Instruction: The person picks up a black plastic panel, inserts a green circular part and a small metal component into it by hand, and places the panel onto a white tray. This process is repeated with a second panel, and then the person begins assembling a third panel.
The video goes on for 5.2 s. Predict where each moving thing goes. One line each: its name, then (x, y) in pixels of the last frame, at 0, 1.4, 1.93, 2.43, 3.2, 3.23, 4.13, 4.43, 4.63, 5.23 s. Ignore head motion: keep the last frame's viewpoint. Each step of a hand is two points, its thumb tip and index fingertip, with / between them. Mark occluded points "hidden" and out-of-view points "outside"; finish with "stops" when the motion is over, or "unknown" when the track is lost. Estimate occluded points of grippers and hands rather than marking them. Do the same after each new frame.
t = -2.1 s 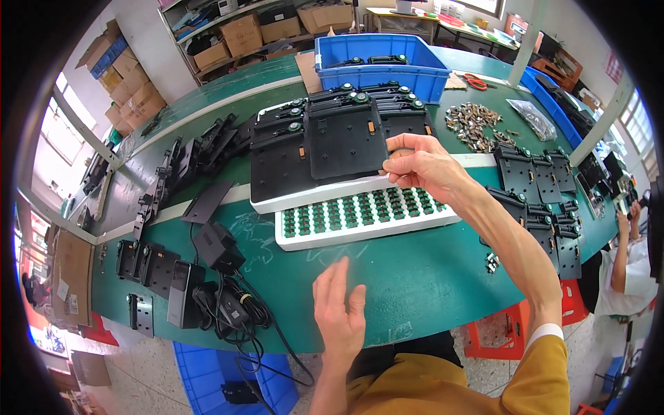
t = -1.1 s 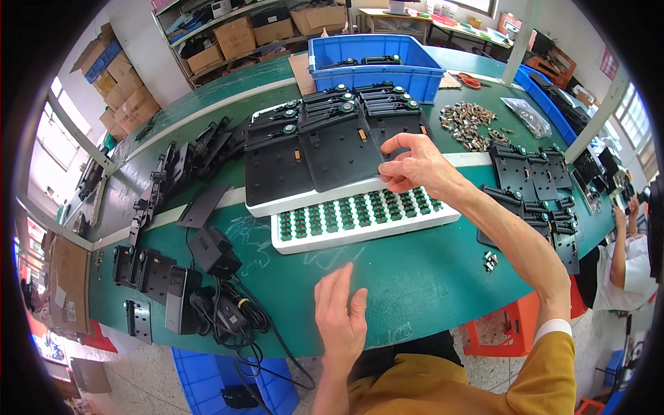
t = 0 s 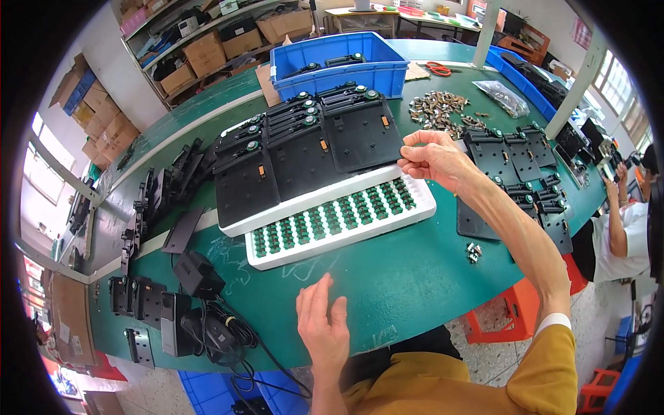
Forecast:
black plastic panel: (183, 230) (183, 230) (172, 238) (160, 225) (415, 292) (414, 292) (397, 299) (388, 303) (385, 304) (384, 306)
left hand: (343, 296)/(327, 276) (354, 294)/(341, 272) (373, 291)/(357, 269) (375, 293)/(360, 271) (357, 289)/(343, 265) (367, 288)/(352, 263) (364, 291)/(367, 266) (356, 295)/(360, 270) stops
right hand: (399, 146)/(401, 146) (378, 178)/(378, 184) (213, 219)/(189, 214) (201, 206)/(193, 205) (444, 310)/(432, 316) (442, 311)/(430, 316) (438, 192)/(434, 187) (411, 160)/(406, 156) (397, 150)/(393, 145) (383, 153)/(378, 142)

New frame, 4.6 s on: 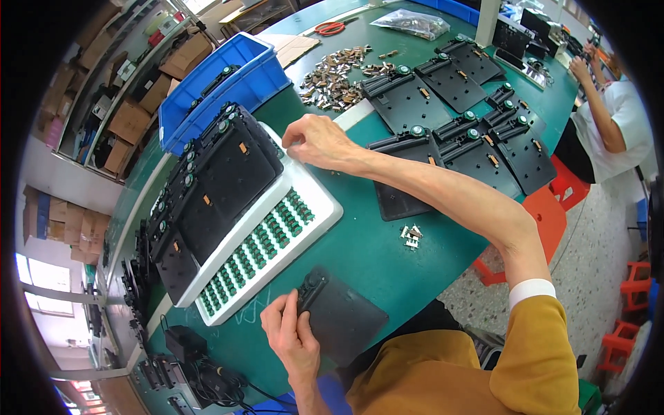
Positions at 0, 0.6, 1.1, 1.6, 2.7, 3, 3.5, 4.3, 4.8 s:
right hand: (292, 151)/(289, 146) (283, 158)/(276, 148) (281, 152)/(280, 145) (284, 150)/(281, 143) (341, 284)/(332, 272) (346, 283)/(333, 270) (343, 282)/(339, 270) (340, 281)/(330, 279) (398, 239)/(387, 231)

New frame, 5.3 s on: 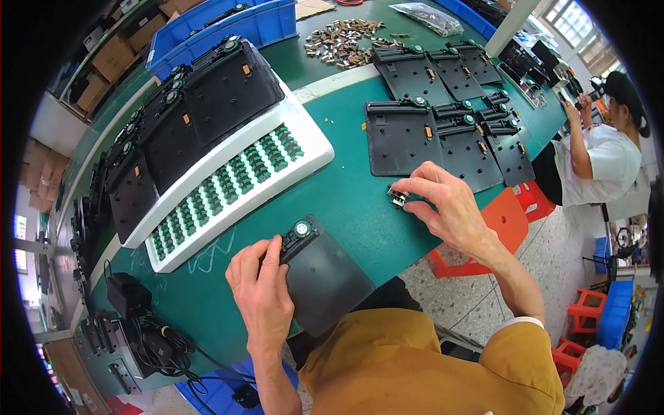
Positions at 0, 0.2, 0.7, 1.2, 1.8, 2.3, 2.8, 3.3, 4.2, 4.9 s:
small metal component: hidden (398, 201) (367, 223) (344, 235) (340, 236) (340, 245) (340, 246) (340, 249) (339, 255) (336, 257)
right hand: (411, 207)/(402, 191) (408, 210)/(398, 197) (376, 228)/(367, 217) (348, 235)/(333, 228) (344, 238)/(329, 233) (348, 246)/(330, 235) (352, 248)/(333, 237) (350, 258)/(340, 243) (350, 262)/(342, 252) (357, 260)/(348, 245)

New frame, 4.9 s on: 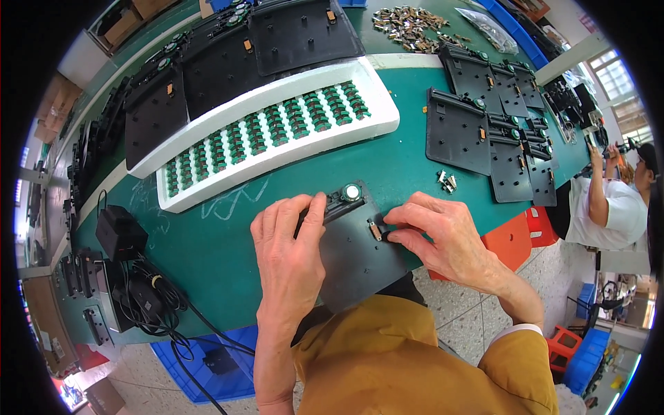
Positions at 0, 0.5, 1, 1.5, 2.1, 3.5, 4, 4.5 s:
black plastic panel: (361, 248) (352, 248) (365, 232) (379, 210) (318, 222) (211, 163) (387, 238) (356, 230)
green circular part: (352, 192) (341, 191) (368, 169) (386, 131) (312, 140) (198, 82) (377, 165) (343, 174)
small metal component: (376, 231) (368, 229) (399, 211) (419, 180) (360, 186) (232, 123) (404, 207) (370, 207)
left hand: (314, 228)/(322, 197) (305, 229)/(308, 196) (304, 220)/(290, 186) (307, 218)/(301, 193) (336, 237)/(320, 199) (292, 225)/(288, 197) (240, 217)/(245, 197) (240, 217)/(246, 199)
right hand: (396, 239)/(392, 221) (399, 259)/(390, 229) (423, 250)/(408, 223) (446, 222)/(431, 191) (398, 223)/(376, 197) (264, 174)/(249, 150) (427, 240)/(399, 215) (393, 236)/(372, 212)

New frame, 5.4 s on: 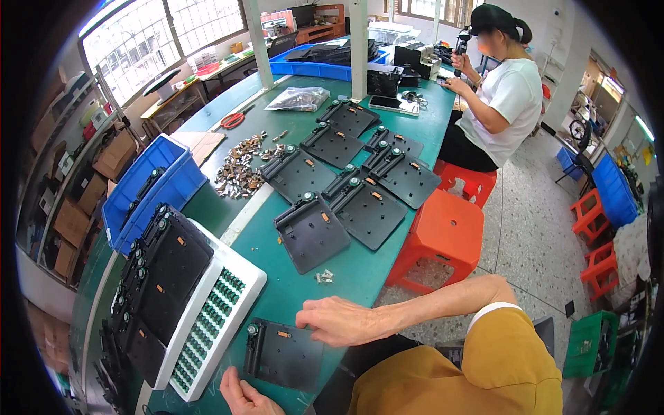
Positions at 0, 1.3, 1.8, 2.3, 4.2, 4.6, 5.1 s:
black plastic panel: hidden hidden hidden hidden (111, 397) (111, 397) (115, 381)
left hand: (238, 384)/(231, 370) (239, 385)/(232, 371) (238, 385)/(231, 371) (240, 387)/(232, 373) (280, 352)/(257, 341) (284, 346)/(260, 335) unknown
right hand: (316, 338)/(304, 326) (314, 332)/(304, 319) (314, 333)/(304, 320) (311, 334)/(303, 322) (163, 412)/(160, 407) (123, 390)/(124, 384) (117, 369)/(120, 369)

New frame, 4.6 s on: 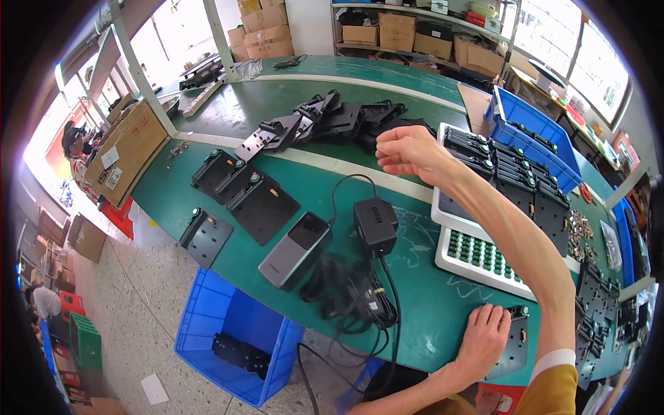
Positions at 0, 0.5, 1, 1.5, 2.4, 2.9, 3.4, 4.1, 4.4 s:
black plastic panel: (511, 342) (511, 342) (511, 342) (511, 342) (511, 342) (512, 343) (502, 339) (504, 342) (496, 345)
black plastic panel: (342, 121) (336, 123) (346, 124) (436, 146) (531, 355) (453, 324) (431, 321) (433, 320) (425, 314)
right hand: (377, 147)/(376, 146) (351, 125)/(354, 130) (356, 129)/(359, 129) (468, 159)/(469, 167) (534, 368)/(543, 365) (517, 361)/(526, 353) (506, 363)/(516, 356) (484, 388)/(500, 369) (479, 391)/(484, 380)

